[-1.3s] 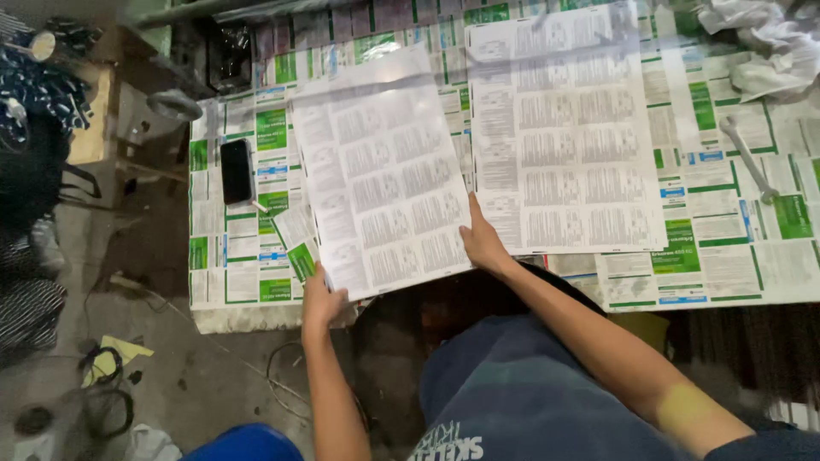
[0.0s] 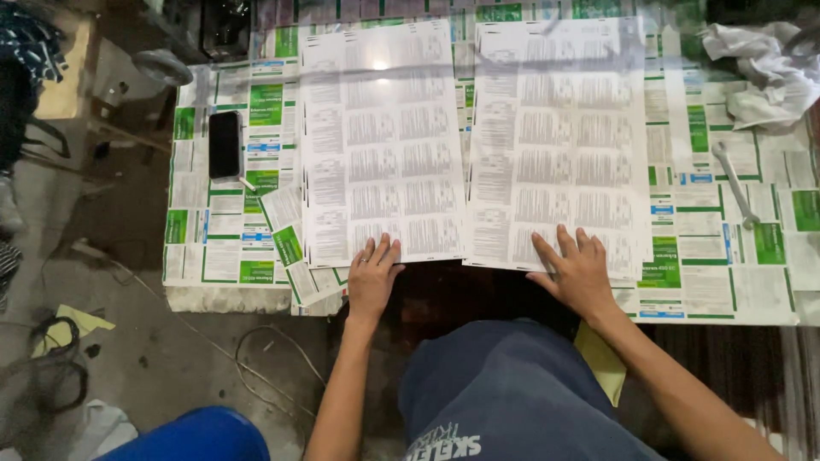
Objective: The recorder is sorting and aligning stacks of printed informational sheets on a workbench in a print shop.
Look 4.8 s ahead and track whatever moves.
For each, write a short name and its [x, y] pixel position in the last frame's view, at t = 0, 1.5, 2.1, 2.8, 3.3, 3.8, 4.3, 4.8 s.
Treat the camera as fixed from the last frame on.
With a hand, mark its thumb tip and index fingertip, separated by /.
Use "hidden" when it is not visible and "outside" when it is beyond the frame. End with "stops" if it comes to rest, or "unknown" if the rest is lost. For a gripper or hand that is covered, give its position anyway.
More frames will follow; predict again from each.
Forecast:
printed sheet: [382, 141] [386, 143] [387, 132] [393, 114] [391, 64] [380, 4] stops
printed sheet: [557, 145] [569, 135] [566, 121] [582, 111] [583, 100] [577, 94] [554, 68] [553, 70]
left hand: [400, 266]/[394, 239] [383, 263]/[390, 245] [373, 250]/[384, 237] [391, 231]/[399, 210] [387, 185]/[397, 166] [396, 172]/[393, 147] [411, 281]/[396, 242] [389, 268]/[393, 251]
right hand: [532, 276]/[537, 235] [581, 251]/[569, 230] [589, 214]/[588, 211] [582, 226]/[582, 217] [582, 228]/[581, 212] [571, 225]/[564, 203] [555, 194]/[547, 175] [557, 189]/[550, 170]

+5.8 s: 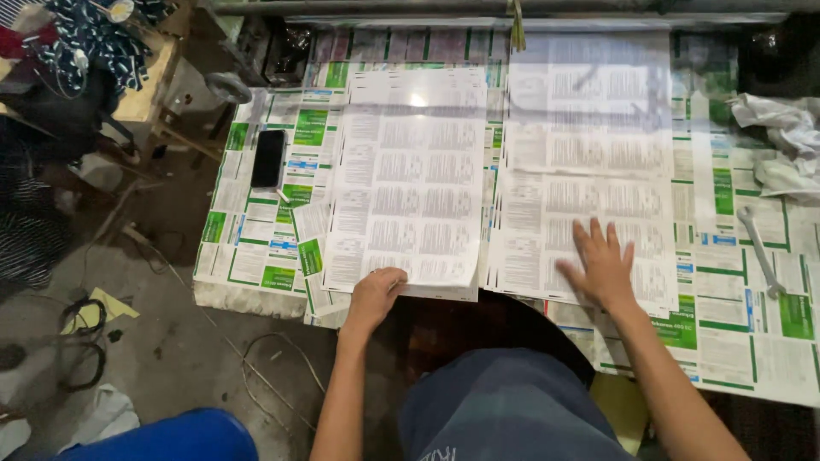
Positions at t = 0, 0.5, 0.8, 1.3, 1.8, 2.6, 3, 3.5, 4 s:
printed sheet: [407, 179] [412, 176] [411, 169] [411, 165] [418, 129] [416, 65] [416, 65] [416, 65] hidden
printed sheet: [586, 205] [586, 205] [596, 177] [600, 184] [597, 185] [585, 171] [578, 133] [582, 122] [583, 122]
left hand: [402, 289]/[404, 279] [406, 284]/[408, 275] [389, 258]/[393, 244] [407, 276]/[420, 254] [409, 229]/[420, 210] [418, 246]/[424, 220] [408, 312]/[413, 276] [404, 299]/[409, 291] [401, 295]/[401, 294]
right hand: [562, 263]/[578, 223] [567, 316]/[567, 285] [610, 279]/[610, 268] [587, 307]/[581, 282] [586, 307]/[585, 283] [573, 290]/[570, 265] [566, 247]/[565, 223] [563, 223]/[561, 201] [552, 283]/[565, 246]

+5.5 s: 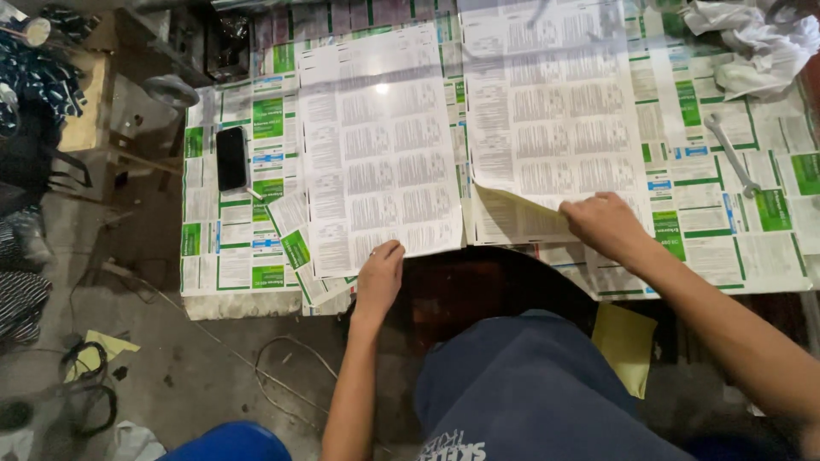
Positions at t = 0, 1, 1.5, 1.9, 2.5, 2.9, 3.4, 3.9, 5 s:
printed sheet: [381, 147] [378, 103] [376, 57] [370, 27] [370, 27] hidden hidden hidden hidden
printed sheet: [553, 113] [564, 110] [557, 102] [553, 95] [543, 62] [541, 50] [538, 18] [538, 18] hidden
printed sheet: hidden hidden hidden hidden [374, 144] [374, 144] [374, 144] [378, 138] [376, 108]
printed sheet: hidden hidden hidden hidden hidden hidden [552, 131] [552, 131] [560, 108]
left hand: [398, 257]/[399, 247] [404, 206]/[407, 190] [400, 157]/[403, 138] [415, 209]/[407, 183] [414, 263]/[411, 228] [414, 258]/[411, 232] [411, 259]/[408, 233] [404, 242]/[405, 238] [401, 217]/[413, 192]
right hand: [574, 221]/[574, 216] [576, 232]/[573, 219] [575, 229]/[567, 206] [572, 217]/[562, 192] [557, 175]/[548, 151] [552, 160]/[544, 138] [541, 175]/[547, 139] [545, 237]/[547, 195] [569, 230]/[563, 212]

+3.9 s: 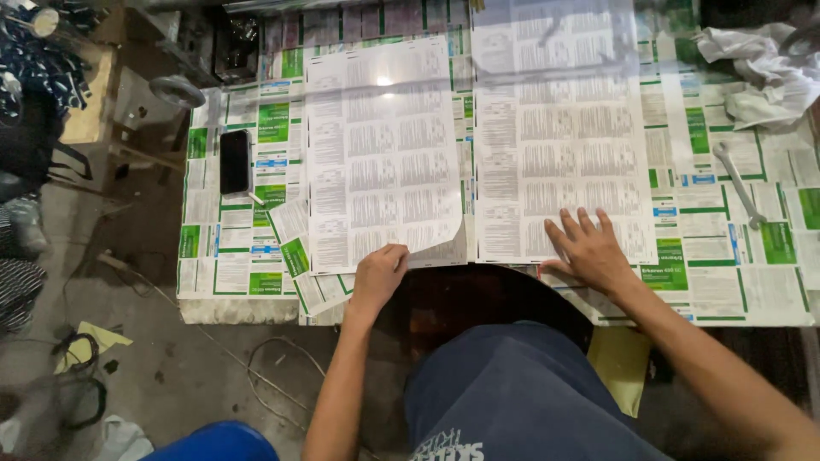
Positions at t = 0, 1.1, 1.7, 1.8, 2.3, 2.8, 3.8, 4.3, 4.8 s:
printed sheet: [384, 152] [384, 123] [382, 78] [382, 72] [376, 41] [376, 41] hidden hidden hidden
printed sheet: [561, 151] [569, 135] [566, 128] [565, 128] [556, 116] [553, 81] [543, 9] [543, 9] hidden
left hand: [404, 257]/[405, 253] [402, 230]/[416, 205] [400, 172]/[410, 154] [400, 166]/[409, 146] [422, 257]/[413, 226] [407, 271]/[409, 246] [406, 254]/[407, 241] [408, 240]/[409, 234] [407, 236]/[409, 230]
right hand: [546, 260]/[550, 219] [570, 255]/[565, 237] [570, 251]/[567, 227] [570, 251]/[567, 227] [555, 245]/[560, 213] [542, 203]/[553, 167] [527, 265]/[538, 219] [517, 263]/[531, 211] [511, 259]/[520, 218]

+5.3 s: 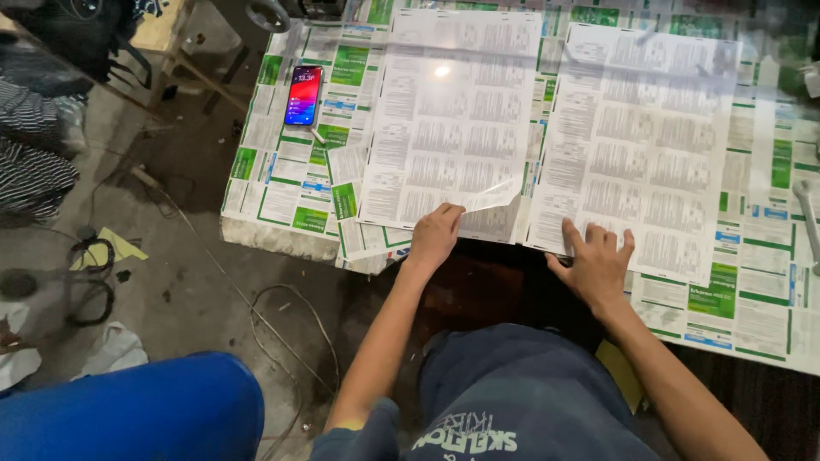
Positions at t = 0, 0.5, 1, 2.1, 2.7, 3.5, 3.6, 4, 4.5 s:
printed sheet: [452, 118] [451, 117] [454, 116] [478, 87] [491, 50] [487, 7] [487, 7] [487, 7] hidden
printed sheet: [634, 145] [635, 149] [643, 149] [667, 142] [662, 146] [651, 96] [644, 87] [650, 63] [659, 48]
left hand: [460, 217]/[462, 212] [459, 215]/[462, 209] [458, 219]/[463, 211] [458, 203]/[473, 185] [467, 157]/[478, 142] [465, 257]/[465, 217] [456, 249]/[463, 216] [458, 244]/[461, 216] [453, 235]/[458, 228]
right hand: [549, 257]/[568, 221] [574, 256]/[570, 233] [612, 253]/[618, 256] [647, 263]/[643, 242] [630, 275]/[628, 252] [591, 227]/[607, 190] [590, 214]/[607, 177] [595, 187]/[614, 149] [566, 298]/[586, 240]

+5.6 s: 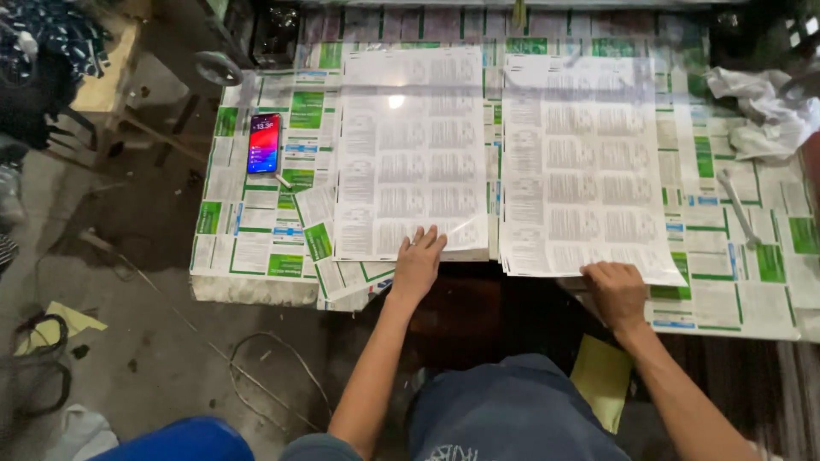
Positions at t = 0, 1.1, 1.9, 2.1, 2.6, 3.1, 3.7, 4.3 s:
printed sheet: [413, 149] [421, 147] [435, 78] [437, 61] [448, 28] [448, 28] hidden hidden
printed sheet: [584, 164] [596, 156] [603, 135] [604, 126] [595, 99] [596, 65] [603, 46] hidden
left hand: [436, 253]/[442, 236] [434, 254]/[444, 236] [428, 178]/[440, 161] [424, 170]/[437, 144] [453, 251]/[441, 216] [441, 269]/[440, 232] [439, 272]/[440, 242] [435, 253]/[434, 252]
right hand: [586, 276]/[587, 272] [593, 265]/[589, 247] [610, 249]/[608, 235] [601, 244]/[599, 223] [591, 203]/[586, 185] [580, 175]/[584, 151] [571, 302]/[579, 239] [587, 296]/[579, 276]

